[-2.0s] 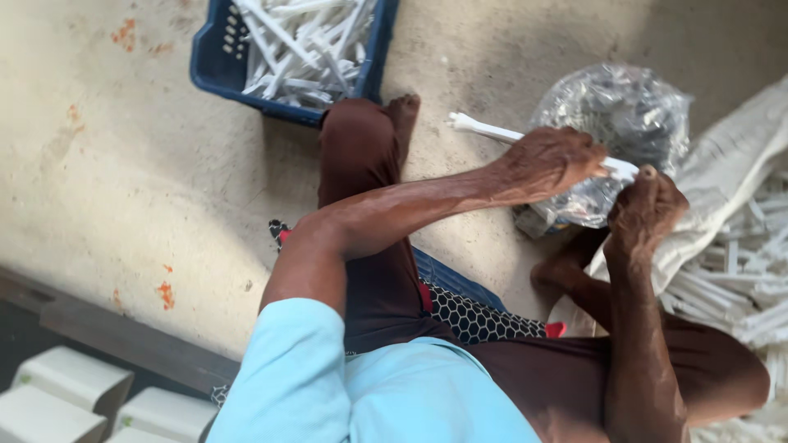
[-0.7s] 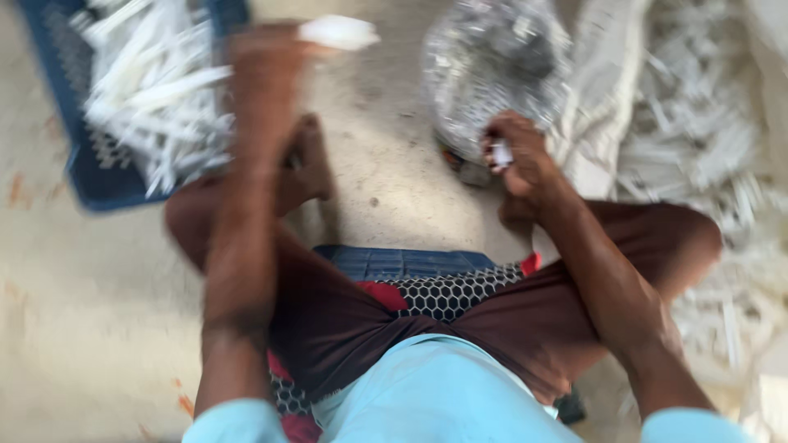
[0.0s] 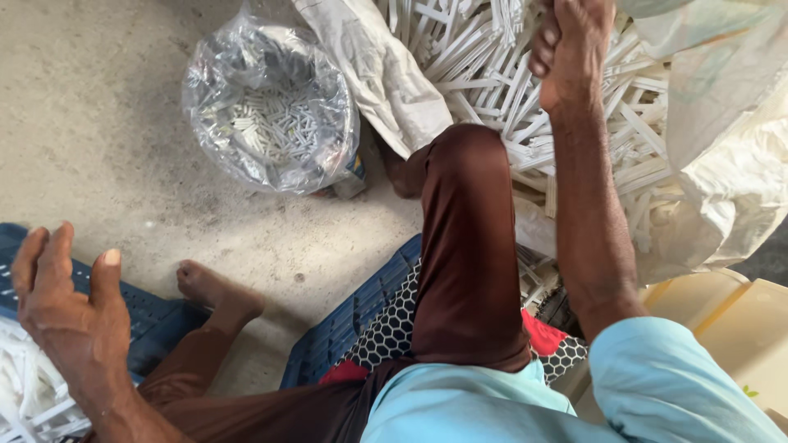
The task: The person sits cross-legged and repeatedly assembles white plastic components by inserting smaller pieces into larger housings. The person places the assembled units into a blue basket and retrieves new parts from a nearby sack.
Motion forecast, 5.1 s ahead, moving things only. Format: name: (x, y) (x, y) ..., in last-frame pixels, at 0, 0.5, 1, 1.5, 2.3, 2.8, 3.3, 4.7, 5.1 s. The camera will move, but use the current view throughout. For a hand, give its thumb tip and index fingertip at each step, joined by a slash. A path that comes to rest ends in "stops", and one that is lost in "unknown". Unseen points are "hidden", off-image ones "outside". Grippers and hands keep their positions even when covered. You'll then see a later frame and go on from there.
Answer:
long white plastic housing: hidden hidden (522, 41) (528, 98) (494, 106) (492, 107) (533, 83) (195, 266) (261, 195)
long white plastic housing: hidden hidden hidden hidden hidden hidden (556, 68) (261, 226) (303, 153)
left hand: (117, 257)/(72, 235) (141, 220)/(105, 208) (164, 228)/(142, 208) (204, 239)/(184, 208) (154, 248)/(154, 227) (158, 240)/(155, 220) (161, 245)/(154, 228) (196, 282)/(195, 265) (284, 284)/(285, 267)
right hand: outside/(551, 27) (500, 30)/(531, 20) (508, 80)/(530, 85) (529, 150)/(529, 167) (495, 155)/(515, 158) (489, 129)/(507, 134) (522, 98)/(531, 100) (238, 253)/(246, 247) (262, 188)/(264, 187)

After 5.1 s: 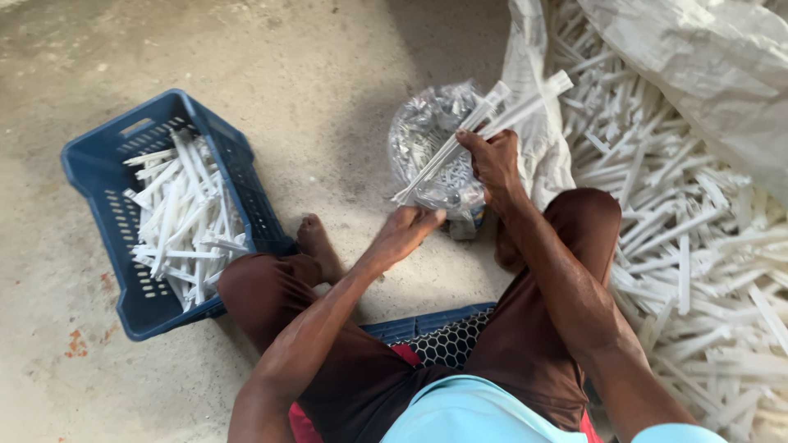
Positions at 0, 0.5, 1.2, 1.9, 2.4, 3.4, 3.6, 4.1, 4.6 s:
long white plastic housing: (452, 143) (407, 184) (358, 155) (381, 168) (377, 163) (388, 185) (388, 187) (396, 188) (395, 186)
long white plastic housing: (499, 126) (445, 151) (386, 176) (395, 176) (386, 182) (398, 191) (397, 195) stops
left hand: (435, 206)/(432, 204) (411, 191)/(415, 188) (382, 167)/(373, 159) (399, 179)/(393, 174) (393, 173)/(394, 167) (405, 192)/(403, 187) (405, 194)/(403, 189) (411, 197)/(410, 194) (413, 196)/(410, 194)
right hand: (457, 137)/(456, 139) (417, 169)/(432, 186) (406, 206)/(404, 203) (474, 134)/(476, 139) (479, 138)/(479, 136) (455, 159)/(456, 153) (453, 164)/(452, 156) (455, 165)/(460, 169) (453, 159)/(462, 173)

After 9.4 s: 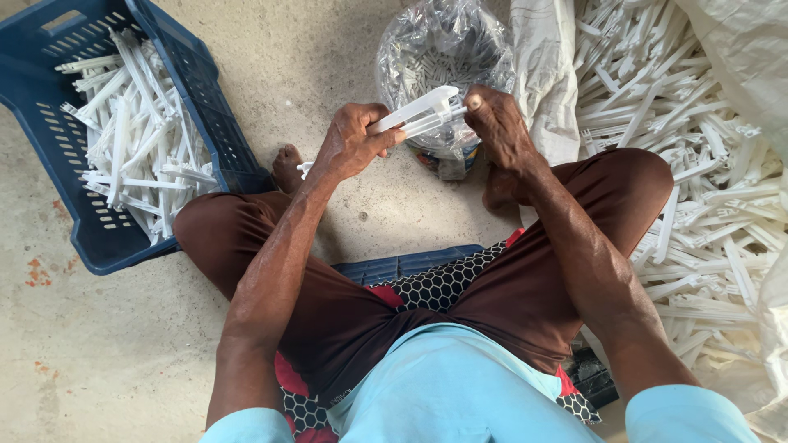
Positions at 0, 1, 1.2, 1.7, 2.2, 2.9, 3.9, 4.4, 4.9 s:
right hand: (467, 99)/(471, 123) (463, 103)/(469, 124) (463, 105)/(465, 123) (465, 107)/(464, 130) (466, 97)/(471, 108) (460, 98)/(467, 117) (467, 94)/(470, 113) (460, 93)/(464, 117) (452, 95)/(458, 106)

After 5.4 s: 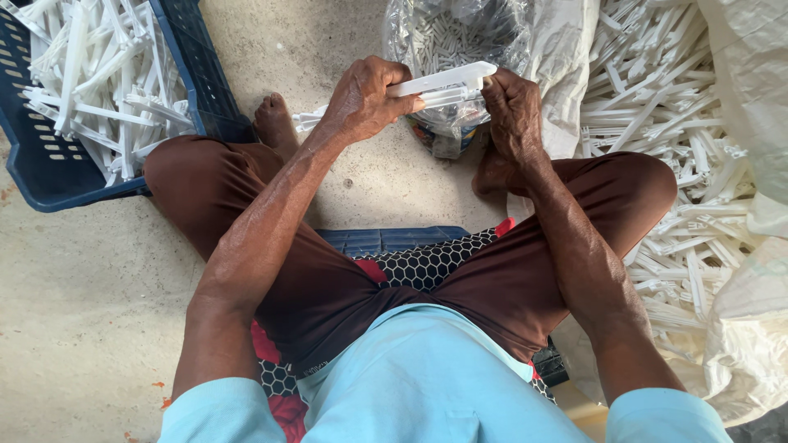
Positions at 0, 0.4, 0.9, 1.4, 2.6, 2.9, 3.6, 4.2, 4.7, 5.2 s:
small white plastic insert: hidden hidden hidden hidden hidden (492, 101) (505, 63) (482, 78) (483, 75) hidden
left hand: (423, 101)/(411, 97) (423, 99)/(411, 97) (427, 101)/(415, 93) (426, 97)/(414, 90) outside unknown
right hand: (484, 76)/(483, 99) (488, 81)/(492, 95) (494, 68)/(481, 92) (492, 74)/(490, 81) (502, 121)/(500, 110) (486, 104)/(487, 94) (510, 63)/(512, 60) (485, 80)/(492, 73) (488, 72)/(492, 71) (491, 62)/(491, 87)

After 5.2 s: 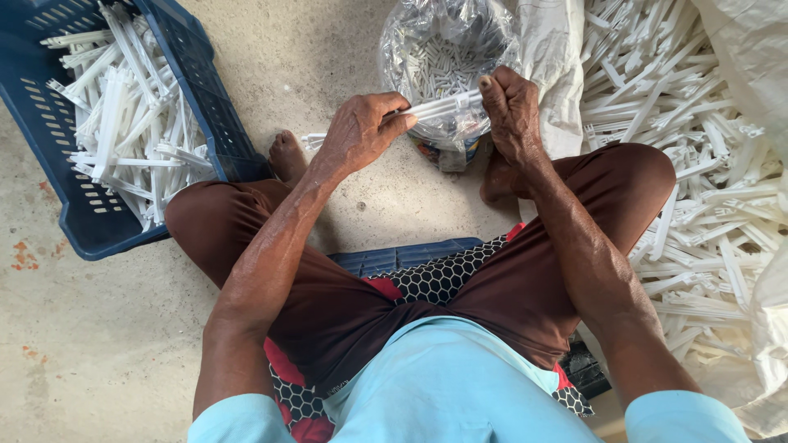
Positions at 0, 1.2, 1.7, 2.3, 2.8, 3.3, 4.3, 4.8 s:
long white plastic housing: (394, 118) (391, 118) (389, 117) (388, 117) (386, 122) stops
right hand: (483, 78)/(488, 100) (478, 86)/(485, 101) (478, 90)/(481, 107) (488, 88)/(486, 110) (479, 88)/(480, 110) stops

